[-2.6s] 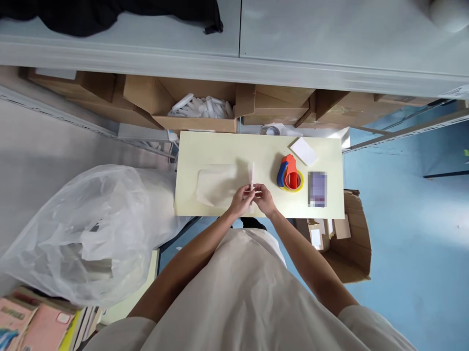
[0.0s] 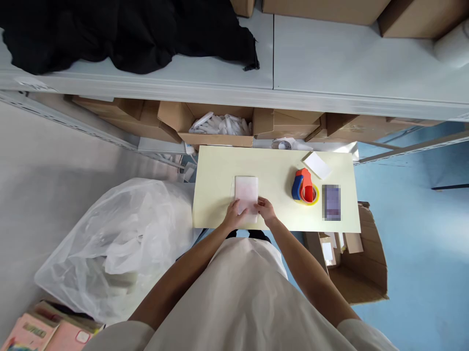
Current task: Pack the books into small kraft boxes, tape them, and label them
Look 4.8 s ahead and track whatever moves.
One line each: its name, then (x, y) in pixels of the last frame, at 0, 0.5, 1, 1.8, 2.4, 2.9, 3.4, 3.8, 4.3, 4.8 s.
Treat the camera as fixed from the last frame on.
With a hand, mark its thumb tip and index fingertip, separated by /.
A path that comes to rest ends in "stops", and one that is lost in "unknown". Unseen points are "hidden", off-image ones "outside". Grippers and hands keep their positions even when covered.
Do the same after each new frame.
pink book in white foam wrap: (246, 198) (239, 198) (231, 197) (214, 168) (210, 165) stops
left hand: (248, 210)/(242, 201) (239, 205)/(238, 202) (224, 209)/(222, 199) (208, 180)/(207, 172) (215, 184)/(204, 173) (223, 215)/(223, 206) (215, 253)/(208, 238) outside/(163, 337) outside outside
right hand: (254, 205)/(256, 200) (240, 203)/(243, 199) (240, 194)/(241, 185) (223, 174)/(223, 166) (228, 180)/(229, 171) (258, 217)/(259, 212) (232, 217)/(230, 209) (177, 295)/(173, 288) outside outside

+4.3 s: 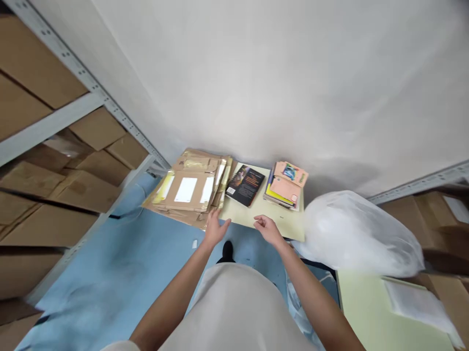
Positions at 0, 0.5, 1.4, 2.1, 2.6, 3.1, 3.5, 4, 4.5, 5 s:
small kraft box with white labels: (189, 187) (189, 189) (189, 191) (179, 199) (156, 198) (183, 204) (188, 205) (200, 206) (249, 217) outside
left hand: (228, 220)/(221, 212) (178, 204)/(175, 204) unknown
right hand: (255, 224)/(253, 221) (206, 193)/(204, 185) (197, 176)/(194, 168) (204, 177)/(207, 173) (185, 182)/(186, 174) (204, 186)/(202, 179) (209, 188)/(205, 181) (227, 199)/(230, 192) (293, 233)/(298, 219) outside

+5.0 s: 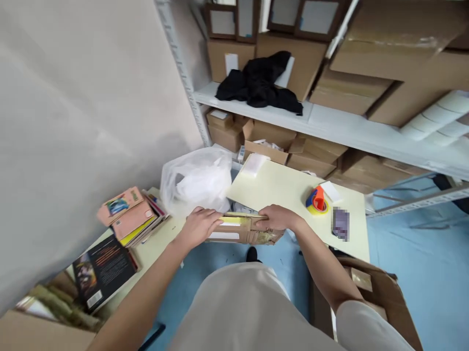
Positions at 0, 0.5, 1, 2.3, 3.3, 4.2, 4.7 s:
small kraft box with white labels: (240, 228) (298, 187) (293, 167) (287, 171) (279, 175) (280, 178) (281, 179)
left hand: (222, 224)/(223, 223) (272, 185)/(272, 186) (274, 178)/(275, 180) (281, 186)/(287, 190) (258, 192)/(262, 181) (259, 186)/(258, 174) (266, 188)/(261, 176)
right hand: (259, 229)/(265, 228) (301, 193)/(299, 194) (306, 175)/(303, 177) (291, 172)/(284, 170) (289, 199)/(290, 199) (295, 193)/(300, 176) (290, 196)/(302, 186)

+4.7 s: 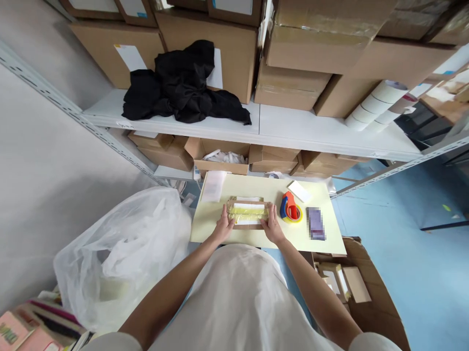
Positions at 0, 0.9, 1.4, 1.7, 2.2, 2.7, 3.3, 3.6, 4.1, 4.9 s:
small kraft box with white labels: (248, 213) (260, 206) (258, 208) (254, 211) (236, 214) (236, 214) (236, 214) (236, 214) (236, 214) (235, 203)
orange and blue tape dispenser: (290, 208) (292, 206) (291, 194) (271, 200) (264, 203) (264, 203) (266, 203) (276, 210) (263, 211) (263, 210)
left hand: (233, 219)/(224, 204) (246, 223)/(246, 207) (245, 228)/(246, 210) (244, 230)/(247, 211) (244, 195)/(249, 200) (241, 199)/(242, 200) (245, 202)/(245, 200) (220, 204)/(218, 205) (225, 208)/(225, 208) (236, 233)/(237, 197)
right hand: (263, 219)/(272, 204) (283, 214)/(287, 212) (297, 199)/(295, 204) (280, 193)/(287, 203) (272, 196)/(282, 204) (272, 195)/(283, 202) (275, 198)/(286, 204) (280, 205)/(291, 211) (266, 207)/(277, 213) (265, 205)/(275, 213)

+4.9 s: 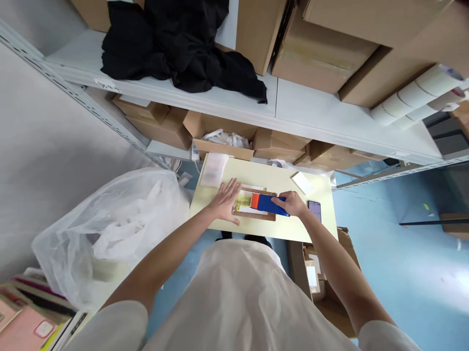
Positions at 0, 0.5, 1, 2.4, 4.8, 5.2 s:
small kraft box with white labels: (249, 203) (272, 196) (290, 188) (291, 197) (264, 213) (266, 217)
orange and blue tape dispenser: (269, 204) (284, 205) (291, 207) (291, 201) (288, 204) (288, 204)
left hand: (238, 223)/(240, 186) (240, 217)/(248, 187) (260, 220)/(262, 191) (277, 224)/(282, 199) (227, 204)/(227, 200) (228, 192)/(226, 184)
right hand: (272, 199)/(281, 207) (289, 200)/(302, 207) (296, 202)/(305, 207) (297, 202)/(298, 206) unknown

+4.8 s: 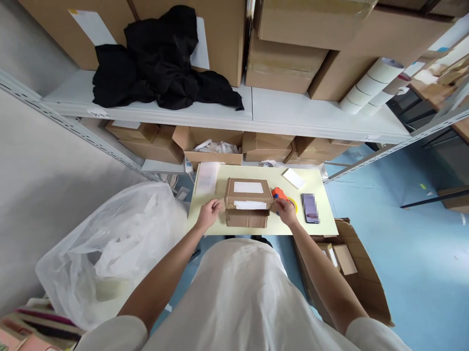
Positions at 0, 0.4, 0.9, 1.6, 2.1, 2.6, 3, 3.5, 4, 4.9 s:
pink book in white foam wrap: (207, 178) (207, 178) (207, 178) (207, 178) (207, 178) (207, 178) (207, 178) (207, 177) (199, 170) (254, 196)
left hand: (221, 206)/(222, 203) (221, 194)/(219, 188) (244, 218)/(237, 217) (237, 210)/(233, 187) (231, 219)/(227, 183) (233, 215)/(225, 179) (206, 188)/(204, 185) (213, 191)/(194, 183) (190, 182)/(188, 179) (241, 197)/(245, 195)

